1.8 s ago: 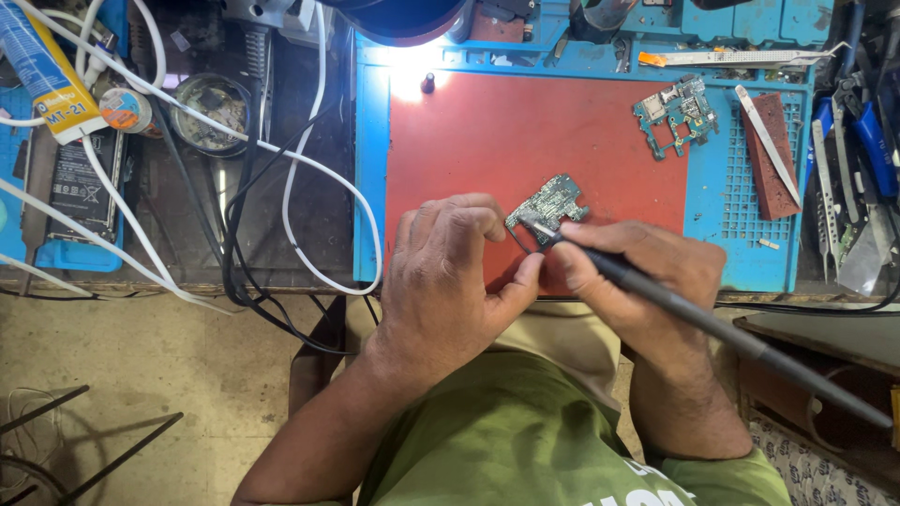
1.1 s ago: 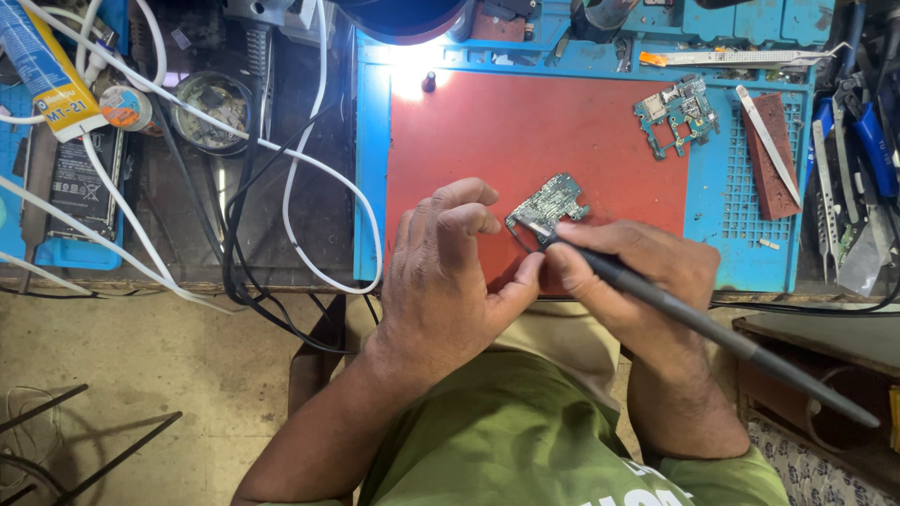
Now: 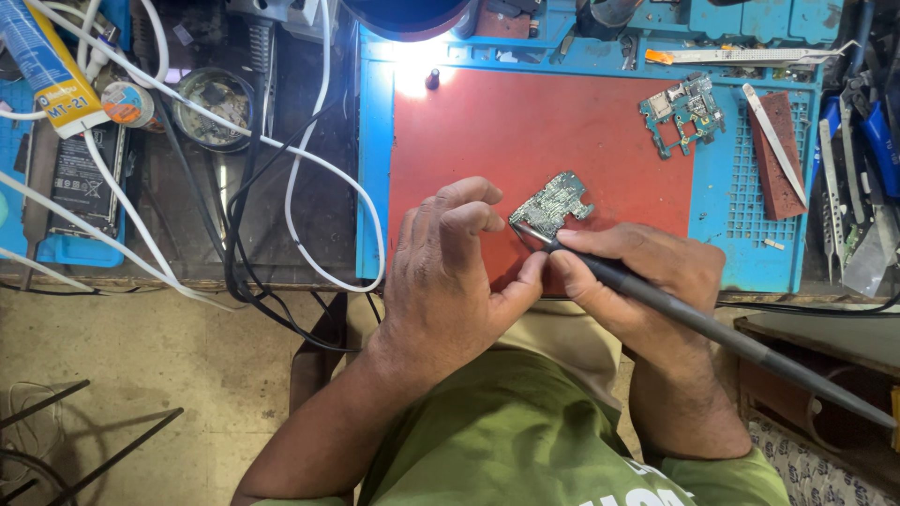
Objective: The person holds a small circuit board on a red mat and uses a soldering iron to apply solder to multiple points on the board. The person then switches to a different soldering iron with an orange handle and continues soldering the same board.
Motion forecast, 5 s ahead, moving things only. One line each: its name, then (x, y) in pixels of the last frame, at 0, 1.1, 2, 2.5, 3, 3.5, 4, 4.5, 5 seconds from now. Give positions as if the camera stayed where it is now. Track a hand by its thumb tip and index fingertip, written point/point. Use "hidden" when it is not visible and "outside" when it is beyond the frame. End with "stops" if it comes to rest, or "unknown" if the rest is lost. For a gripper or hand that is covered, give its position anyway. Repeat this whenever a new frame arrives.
black-handled soldering iron: (703, 323) (721, 313) (738, 288) (731, 307) (737, 295) (743, 292) (726, 313) (743, 291) (741, 300)
right hand: (564, 253)/(577, 224) (575, 235)/(589, 211) (606, 217)/(615, 197) (597, 214)/(611, 193) (598, 212)/(612, 193) (594, 210)/(608, 192) (598, 218)/(609, 201) (610, 209)/(622, 193) (607, 216)/(619, 200)

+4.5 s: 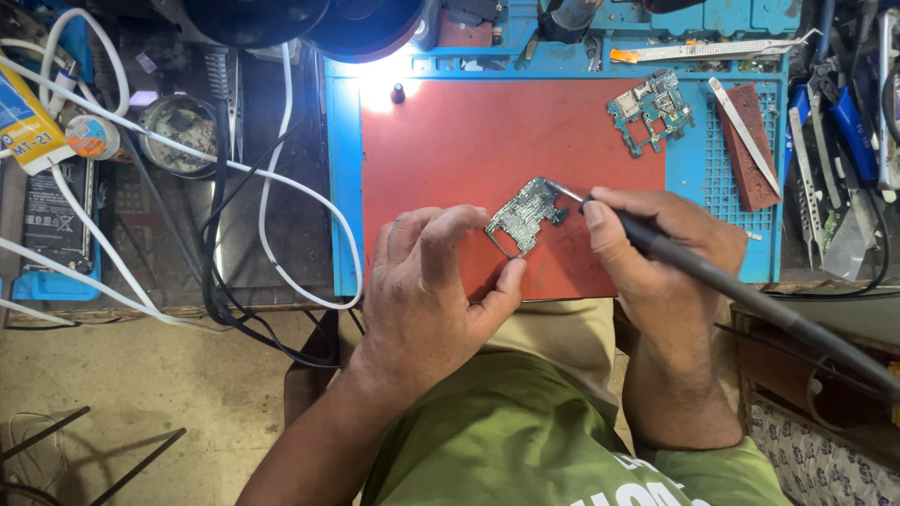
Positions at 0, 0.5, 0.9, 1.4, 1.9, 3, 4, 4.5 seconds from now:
black-handled soldering iron: (723, 282) (722, 292) (720, 307) (717, 314) (706, 315) (703, 306) (701, 305) (692, 310)
right hand: (589, 209)/(599, 192) (586, 216)/(596, 199) (581, 228)/(590, 211) (570, 236)/(581, 217) (562, 239)/(572, 218) (568, 241)/(576, 219) (568, 247)/(577, 224) (561, 254)/(568, 227)

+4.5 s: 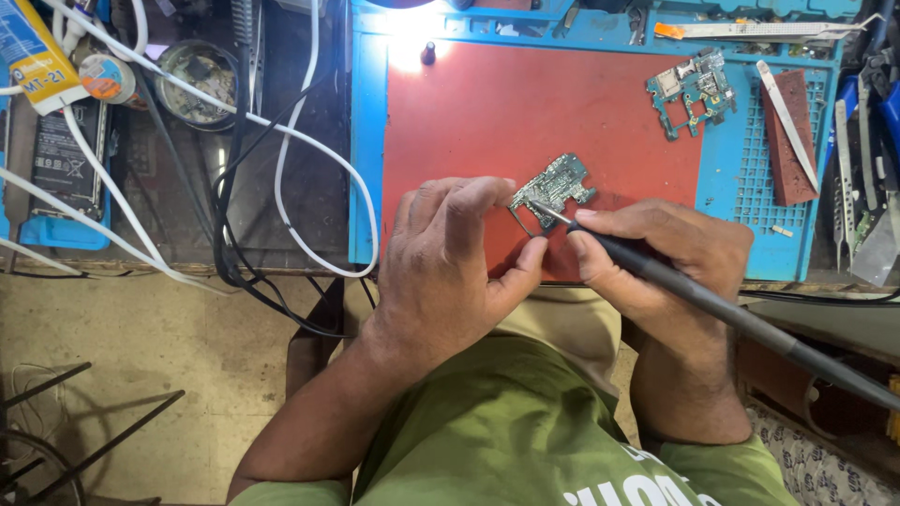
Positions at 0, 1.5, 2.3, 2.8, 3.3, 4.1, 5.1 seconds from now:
black-handled soldering iron: (713, 304) (715, 298) (711, 307) (718, 299) (725, 304) (732, 318) (726, 320)

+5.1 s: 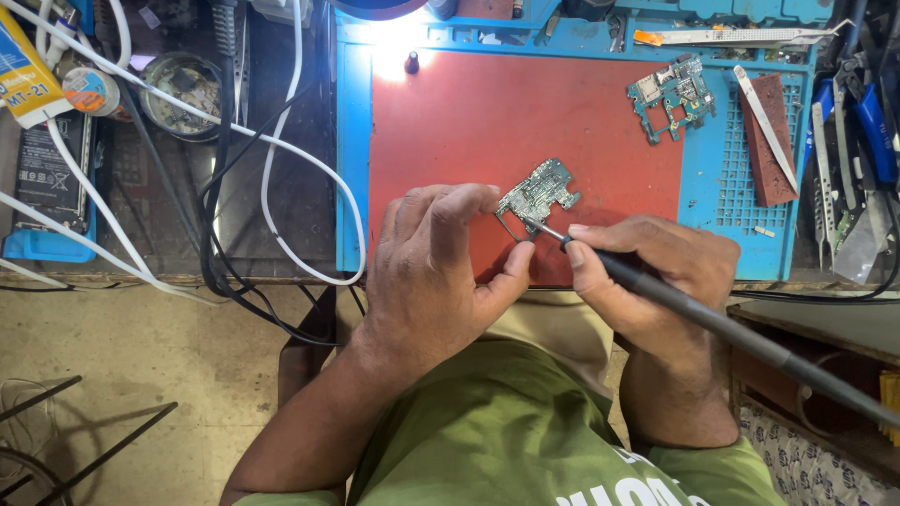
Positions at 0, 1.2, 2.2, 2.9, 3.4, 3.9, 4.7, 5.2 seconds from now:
black-handled soldering iron: (713, 320) (721, 319) (727, 336) (730, 329) (730, 323) (736, 320) stops
right hand: (577, 243)/(586, 224) (585, 245)/(591, 235) (592, 238)/(599, 234) (583, 231)/(593, 227) (600, 218)/(608, 215) (601, 218)/(608, 213) (601, 215)/(609, 203) (595, 222)/(600, 209)

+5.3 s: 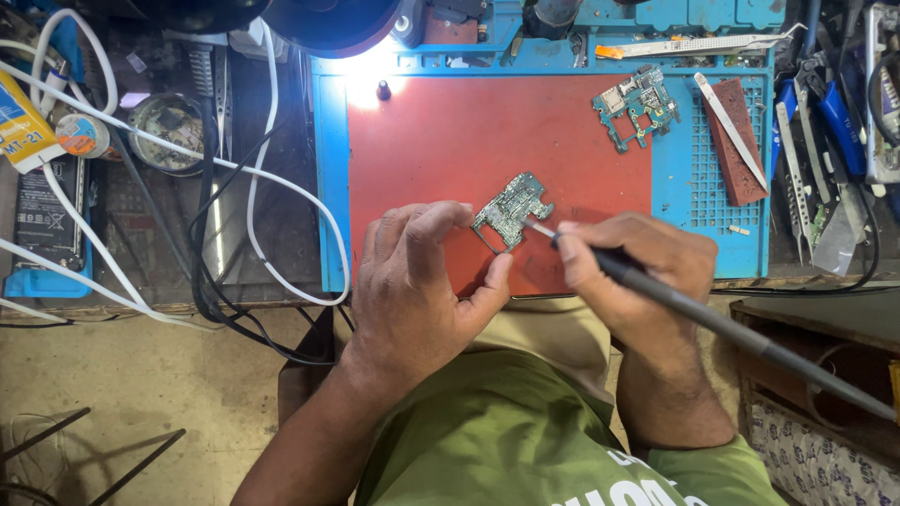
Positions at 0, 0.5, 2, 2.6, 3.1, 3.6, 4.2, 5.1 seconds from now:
black-handled soldering iron: (712, 319) (720, 310) (721, 318) (723, 317) (722, 317) (729, 310) (732, 276) (723, 282)
right hand: (573, 232)/(577, 219) (586, 226)/(592, 215) (588, 228)/(596, 226) (591, 231)/(599, 228) (590, 231)/(599, 232) (607, 232)/(614, 224) (592, 213)/(605, 195) (580, 213)/(590, 196)

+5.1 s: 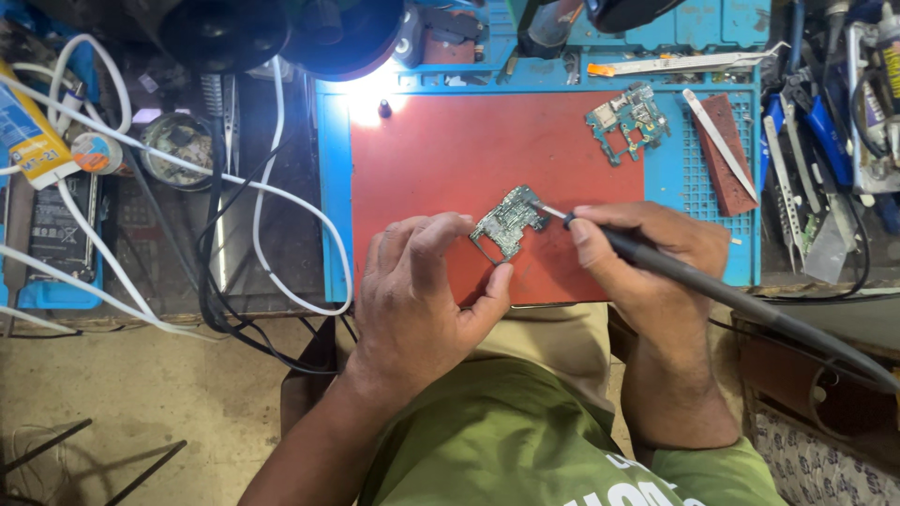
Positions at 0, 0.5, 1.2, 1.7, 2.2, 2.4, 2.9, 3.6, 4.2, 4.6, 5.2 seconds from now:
black-handled soldering iron: (717, 291) (713, 298) (692, 307) (710, 284) (702, 289) (696, 292) (694, 290) (694, 286) (691, 283) (674, 295) (686, 293)
right hand: (577, 224)/(586, 208) (583, 227)/(589, 212) (564, 236)/(571, 217) (578, 217)/(582, 202) (574, 216)/(582, 199) (569, 221)/(577, 204) (562, 227)/(572, 206) (559, 225)/(569, 205) (558, 222)/(567, 198) (554, 227)/(562, 205) (562, 229)/(569, 208)

